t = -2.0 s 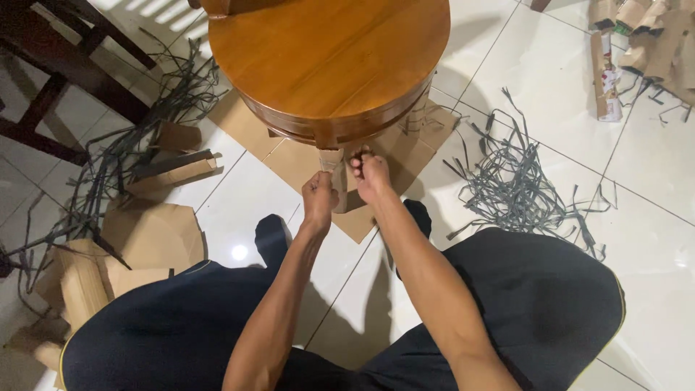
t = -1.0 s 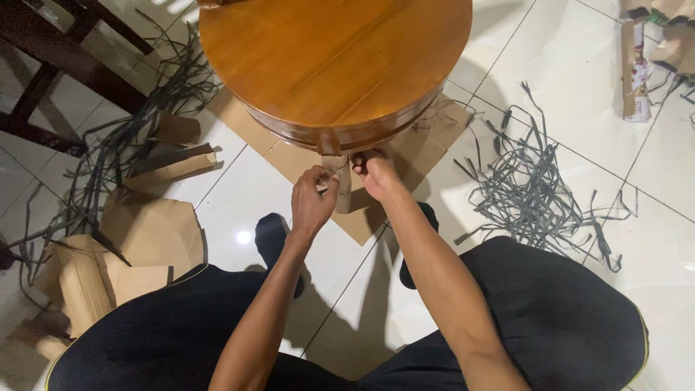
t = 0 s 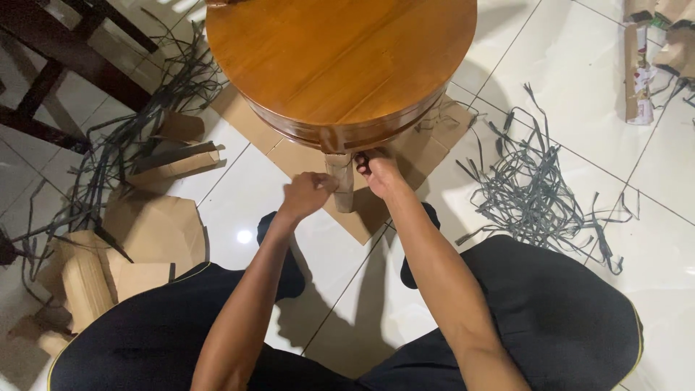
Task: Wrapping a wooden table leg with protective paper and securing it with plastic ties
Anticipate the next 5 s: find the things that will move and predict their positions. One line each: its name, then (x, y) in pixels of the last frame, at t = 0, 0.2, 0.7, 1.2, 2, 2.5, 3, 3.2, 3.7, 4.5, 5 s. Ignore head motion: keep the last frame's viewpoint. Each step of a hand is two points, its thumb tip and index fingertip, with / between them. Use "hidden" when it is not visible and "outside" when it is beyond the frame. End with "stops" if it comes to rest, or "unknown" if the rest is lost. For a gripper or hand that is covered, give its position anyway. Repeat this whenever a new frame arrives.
dark plastic tie: (346, 166) (331, 189) (346, 166) (344, 166) (340, 167) (353, 169) (350, 167) (351, 165) (344, 166) (353, 164) (352, 163)
left hand: (328, 176)/(334, 185) (301, 183)/(313, 174) (344, 176)/(341, 177) (343, 174)/(343, 176) (344, 170)/(343, 169) stops
right hand: (366, 167)/(361, 146) (367, 167)/(362, 146) (367, 167)/(363, 149) (373, 166)/(373, 160) (352, 176)/(351, 174) (357, 184)/(354, 182) (361, 170)/(359, 166) (359, 167)/(358, 163) (353, 168)/(348, 164) stops

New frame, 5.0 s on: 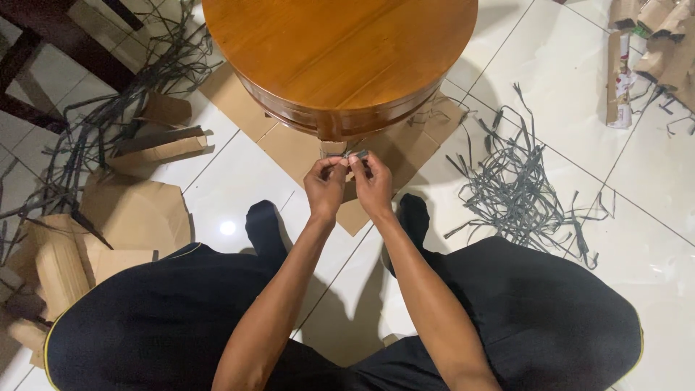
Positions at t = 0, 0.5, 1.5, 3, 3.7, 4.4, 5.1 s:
dark plastic tie: (350, 155) (349, 156) (342, 156) (337, 156) (334, 150) stops
left hand: (346, 163)/(343, 160) (339, 163)/(335, 161) (330, 164)/(328, 163) (326, 165)/(323, 164) (343, 172)/(336, 169) (341, 186)/(337, 182) (370, 219)/(367, 216)
right hand: (353, 159)/(348, 161) (361, 154)/(355, 158) (364, 151)/(358, 156) (361, 148)/(357, 154) (373, 152)/(371, 158) (383, 180)/(380, 178) (480, 188)/(478, 189)

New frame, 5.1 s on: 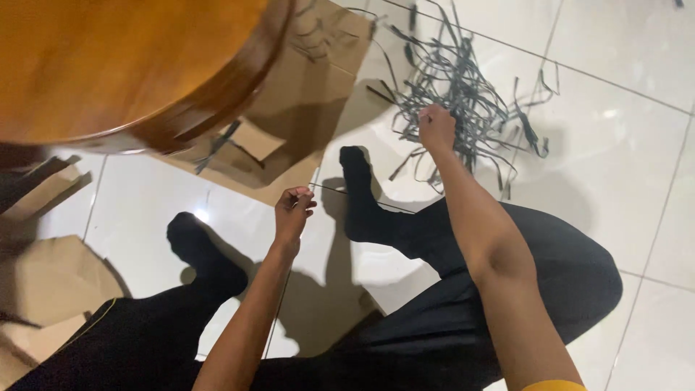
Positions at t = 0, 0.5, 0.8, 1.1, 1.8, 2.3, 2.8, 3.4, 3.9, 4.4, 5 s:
dark plastic tie: hidden (404, 161) (404, 160) (402, 141) (284, 175) (262, 124) (259, 133) (232, 165) (244, 165) (247, 169) (248, 162)
left hand: (310, 196)/(308, 192) (321, 197)/(318, 193) (319, 199)/(316, 195) (320, 198)/(318, 194) (273, 166)/(282, 163) (185, 174)/(182, 157) (213, 142)/(215, 147) (228, 163)/(231, 159) (239, 151)/(242, 153) (245, 153)/(244, 153) (250, 153)/(249, 153)
right hand: (425, 115)/(423, 116) (414, 159)/(421, 160) (414, 162)/(415, 165) (397, 149)/(400, 148) (306, 186)/(302, 186) (271, 130)/(272, 122) (265, 128)/(278, 117) (266, 141)/(267, 145) (252, 167)/(247, 169) (251, 174)/(246, 177) (253, 155)/(251, 148)

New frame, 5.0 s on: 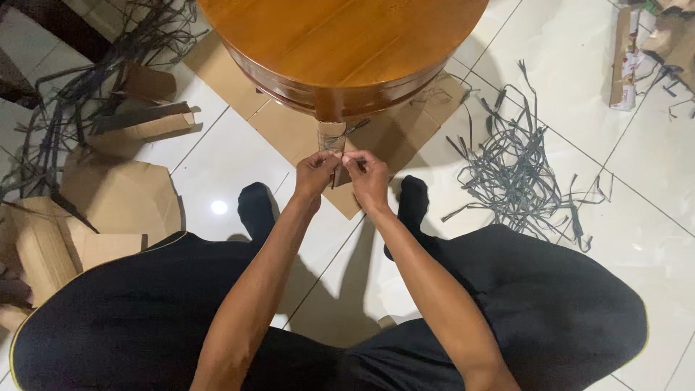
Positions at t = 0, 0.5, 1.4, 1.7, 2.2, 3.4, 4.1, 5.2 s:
dark plastic tie: (338, 164) (341, 163) (341, 158) (331, 148) (318, 142) (316, 129) (334, 167) (337, 159)
left hand: (342, 157)/(339, 157) (342, 154)/(341, 151) (337, 151)/(338, 158) (339, 152)/(338, 157) (306, 144)/(313, 143) (310, 129)/(306, 135) (332, 166)/(335, 166) (336, 161)/(343, 159)
right hand: (346, 159)/(346, 153) (345, 159)/(347, 157) (355, 158)/(347, 156) (349, 158)/(346, 152) (363, 149)/(364, 150) (353, 142)/(361, 129) (343, 170)/(337, 170) (336, 168)/(339, 178)

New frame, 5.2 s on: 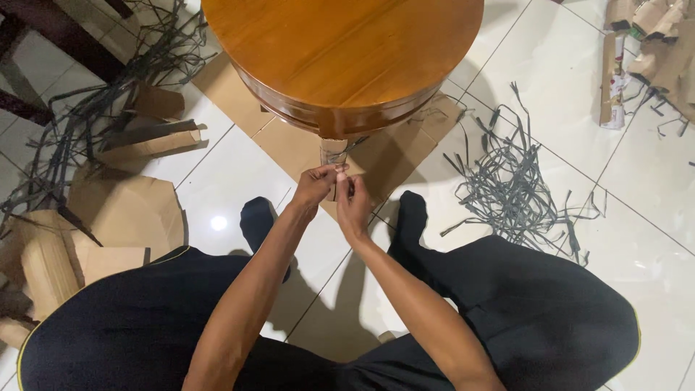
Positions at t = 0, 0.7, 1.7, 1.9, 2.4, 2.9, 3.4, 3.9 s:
left hand: (339, 171)/(345, 169) (345, 171)/(345, 170) (334, 172)/(335, 180) (338, 169)/(337, 179) (342, 170)/(339, 178) (338, 172)/(337, 178) (338, 176)/(335, 179) (344, 175)/(339, 171)
right hand: (339, 178)/(342, 187) (354, 171)/(351, 182) (340, 170)/(336, 169) (342, 169)/(339, 166) (355, 167)/(353, 169) (363, 155)/(362, 158) (362, 159)/(361, 165) (361, 163)/(356, 164)

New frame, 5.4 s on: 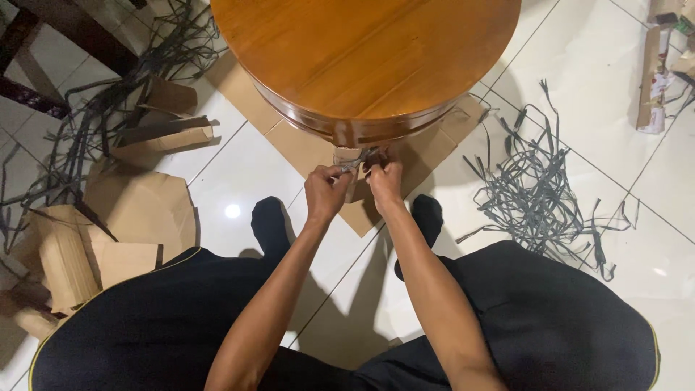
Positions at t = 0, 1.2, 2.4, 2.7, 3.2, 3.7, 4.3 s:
left hand: (349, 178)/(346, 175) (356, 169)/(356, 167) (361, 169)/(356, 165) (359, 173)/(354, 167) (356, 171)/(356, 167) (346, 171)/(356, 172) (359, 170)/(355, 168)
right hand: (377, 167)/(369, 169) (368, 176)/(366, 174) (361, 170)/(363, 166) (362, 171)/(359, 167) (365, 184)/(357, 167) (364, 176)/(357, 168) (365, 164)/(363, 166)

